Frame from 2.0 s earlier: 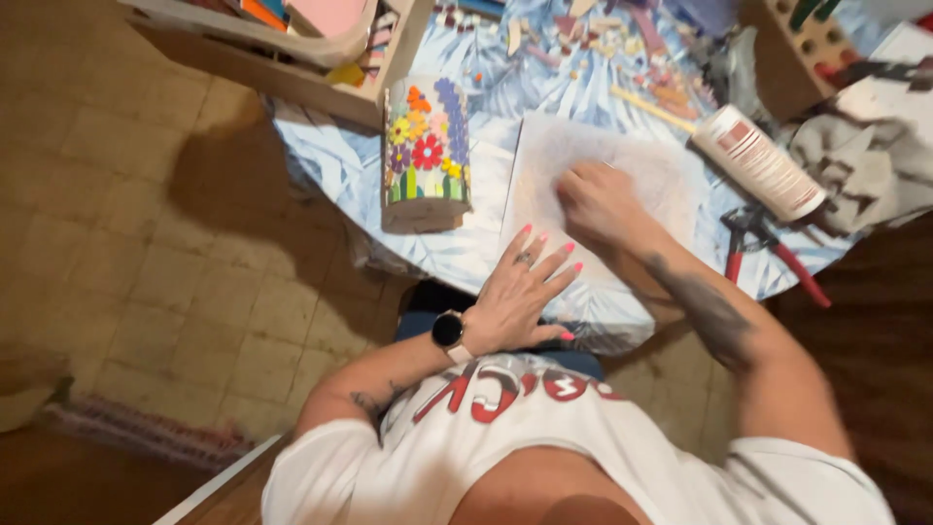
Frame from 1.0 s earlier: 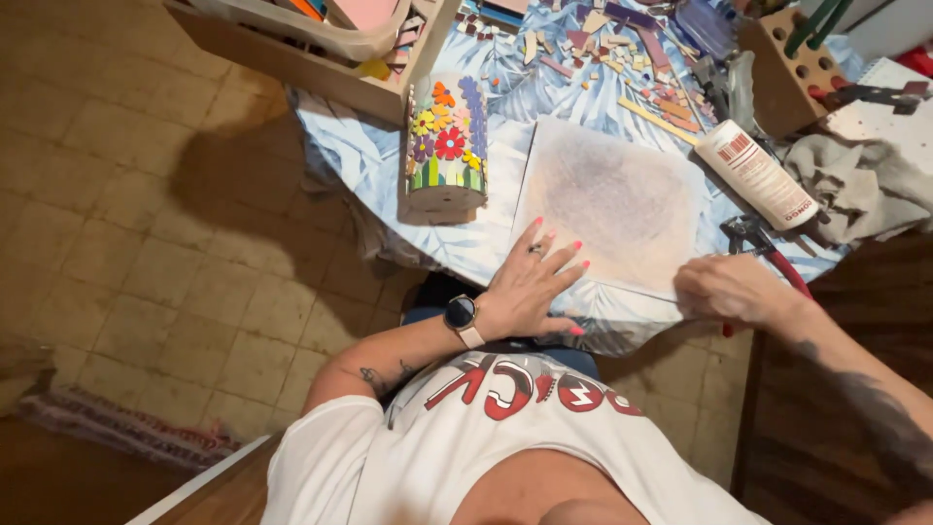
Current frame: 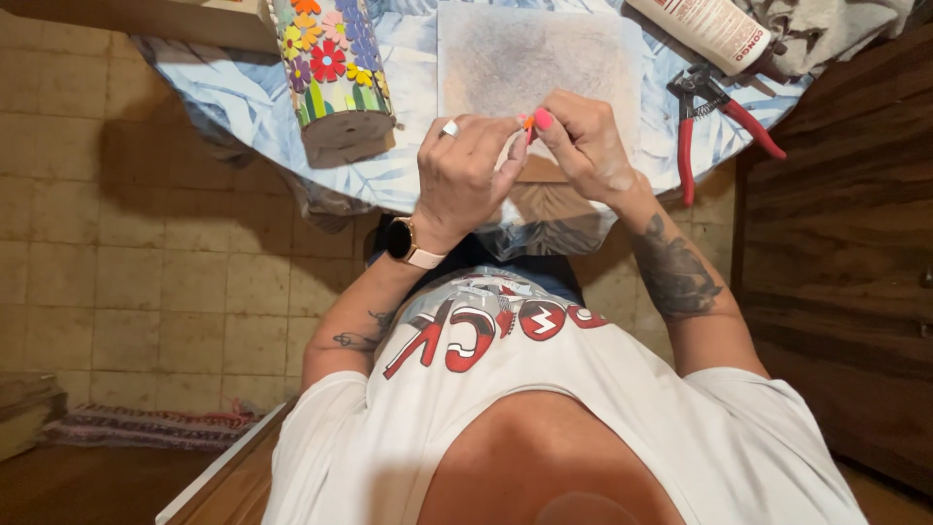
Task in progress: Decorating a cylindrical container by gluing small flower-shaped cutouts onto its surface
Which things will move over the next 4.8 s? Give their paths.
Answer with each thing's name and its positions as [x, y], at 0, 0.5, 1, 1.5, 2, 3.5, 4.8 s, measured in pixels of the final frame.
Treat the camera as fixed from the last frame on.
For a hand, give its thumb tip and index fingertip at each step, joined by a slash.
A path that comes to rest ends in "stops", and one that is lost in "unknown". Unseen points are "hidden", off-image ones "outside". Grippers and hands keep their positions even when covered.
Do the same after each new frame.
small orange petal piece: [529, 122] hidden hidden hidden hidden [507, 127] [519, 161]
left hand: [523, 133]/[519, 126] [529, 218]/[520, 171] [524, 231]/[517, 174] [529, 238]/[520, 178] [530, 233]/[517, 176] [503, 144]/[501, 117] [511, 178]/[512, 144]
right hand: [536, 114]/[537, 139] [578, 167]/[591, 164] [499, 101]/[506, 94] [577, 60]/[597, 72] [497, 90]/[521, 81] [512, 122]/[504, 141] [526, 157]/[542, 169]

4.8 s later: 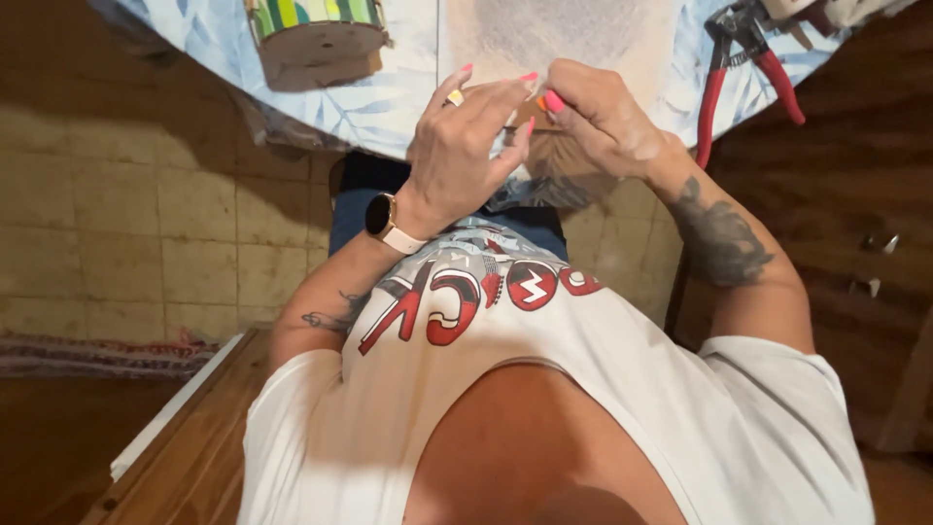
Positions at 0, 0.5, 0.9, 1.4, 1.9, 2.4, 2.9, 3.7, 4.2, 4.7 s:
small orange petal piece: [541, 104] [540, 99] hidden hidden hidden hidden [517, 61] hidden hidden hidden
left hand: [527, 123]/[537, 82] [527, 111]/[532, 100] [539, 166]/[529, 107] [527, 182]/[526, 106] [528, 192]/[525, 110] [532, 165]/[523, 101] [512, 77]/[520, 40] [522, 164]/[516, 98] [518, 174]/[516, 99] [526, 187]/[517, 100]
right hand: [553, 102]/[565, 116] [547, 92]/[562, 123] [600, 104]/[618, 107] outside [511, 16]/[523, 11] [640, 59]/[646, 52] [527, 56]/[512, 78] [512, 44]/[518, 56] [584, 106]/[599, 89] [510, 37]/[539, 26]

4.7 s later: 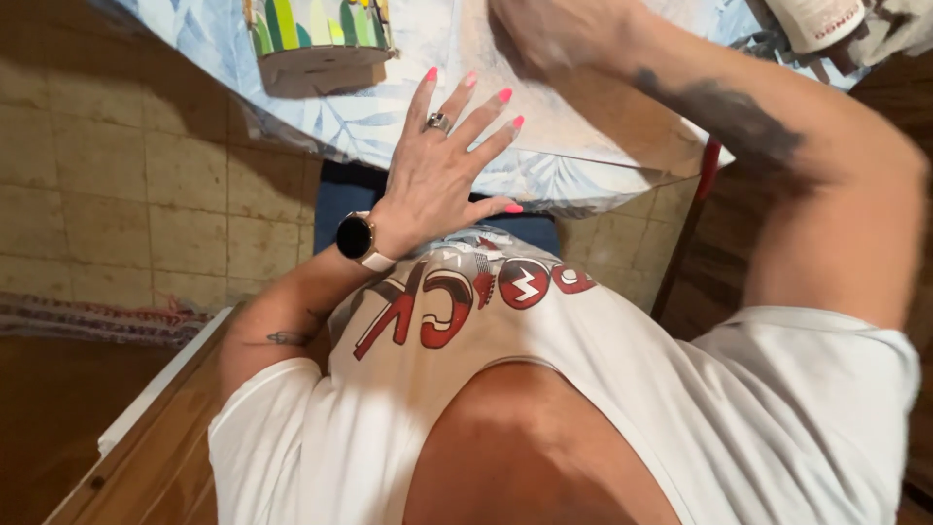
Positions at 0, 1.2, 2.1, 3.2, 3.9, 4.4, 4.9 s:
small orange petal piece: hidden [545, 127] hidden [582, 140] [582, 145] [582, 164] [601, 171]
left hand: [520, 210]/[518, 121] [540, 149]/[554, 97] [518, 150]/[523, 102] [578, 149]/[577, 163] [579, 160]/[579, 143] [580, 170]/[572, 170] [604, 178]/[588, 165]
right hand: [515, 49]/[546, 40] [563, 121]/[547, 145] [565, 127]/[563, 110] [603, 146]/[590, 144] [581, 165]/[600, 136] [688, 65]/[709, 63] unknown

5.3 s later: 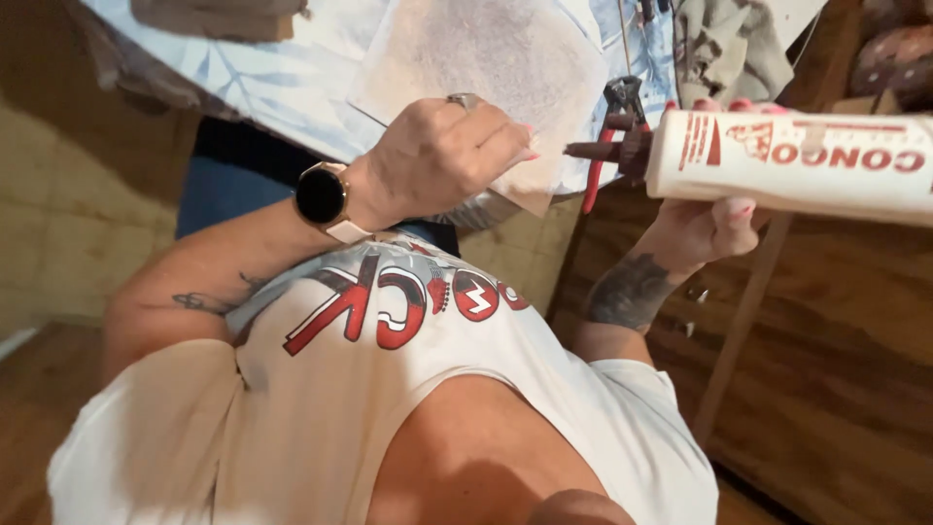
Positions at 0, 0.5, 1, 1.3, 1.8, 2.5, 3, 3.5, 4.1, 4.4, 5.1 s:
small orange petal piece: [534, 147] [535, 158] [536, 163] [539, 163] [515, 122] [477, 57] [477, 63] [494, 66] outside outside outside
white Congo glue bottle: [795, 163] [787, 164] [783, 172] [781, 175] [693, 3] [645, 4] stops
left hand: [541, 150]/[506, 145] [524, 135]/[495, 160] [511, 139]/[499, 166] [513, 131]/[507, 162] [530, 139]/[540, 143] [468, 43]/[489, 76] [468, 50]/[482, 76] [438, 57]/[493, 88] [392, 1]/outside outside outside
right hand: [747, 194]/[784, 110] [735, 175]/[772, 96] [723, 204]/[771, 142] [718, 211]/[757, 137] [661, 34]/outside [481, 57]/[494, 33] [483, 55]/[497, 34] [493, 71]/[512, 51] outside outside outside

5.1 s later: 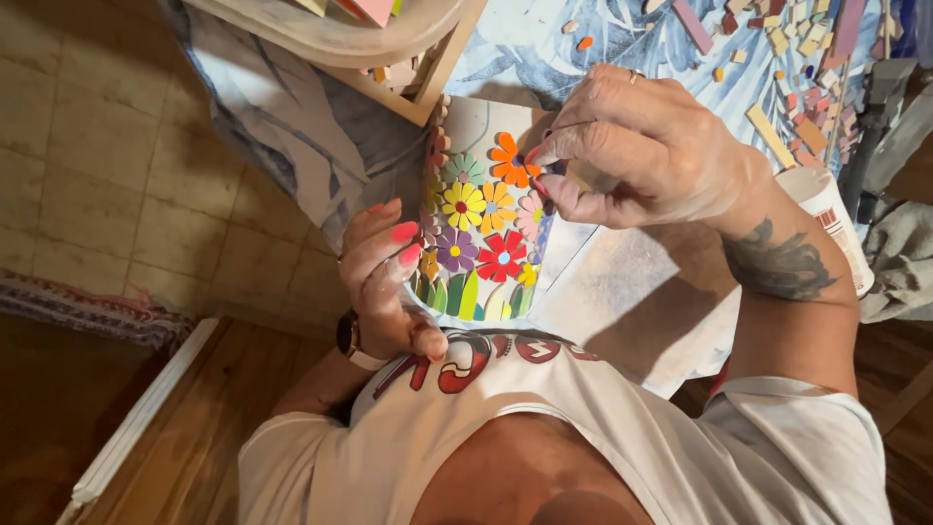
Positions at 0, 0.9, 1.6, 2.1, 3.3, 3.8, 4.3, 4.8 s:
small orange petal piece: [585, 44] [585, 44] [585, 44] [585, 44] [585, 44] [585, 44] [585, 44] [606, 151]
left hand: [432, 356]/[411, 256] [429, 344]/[411, 246] [424, 340]/[413, 245] [421, 340]/[414, 244] [419, 342]/[404, 251] [418, 341]/[406, 248] [412, 340]/[387, 242] [407, 343]/[385, 241]
right hand: [541, 183]/[537, 147] [547, 175]/[537, 142] [570, 201]/[549, 162] [561, 200]/[536, 159] [554, 186]/[547, 151] [562, 204]/[541, 158] outside/[675, 4] [572, 22]/[578, 11]

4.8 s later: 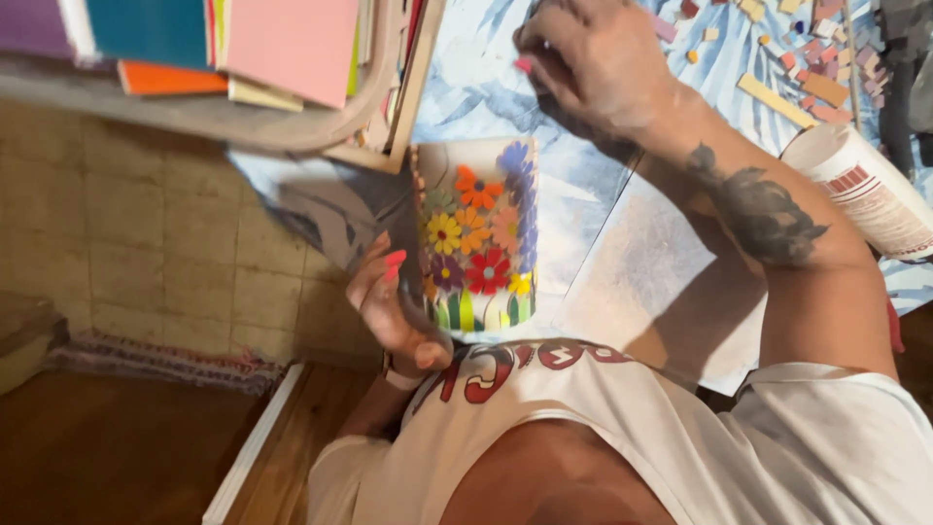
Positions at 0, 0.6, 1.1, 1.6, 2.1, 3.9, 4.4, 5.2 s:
small orange petal piece: [580, 167] [637, 320] [693, 493] [714, 515] [695, 439] hidden hidden hidden
left hand: [419, 358]/[387, 273] [532, 417]/[525, 407] [662, 468]/[684, 466] [686, 486]/[708, 490] [672, 452]/[691, 448] [620, 399]/[630, 360] [607, 406]/[625, 357] [611, 418]/[628, 355]
right hand: [531, 50]/[533, 39] [648, 314]/[638, 295] [692, 487]/[707, 449] [716, 502]/[723, 466] [700, 426]/[679, 428] [700, 337]/[713, 359] [626, 317]/[654, 327] [748, 359]/[756, 356]

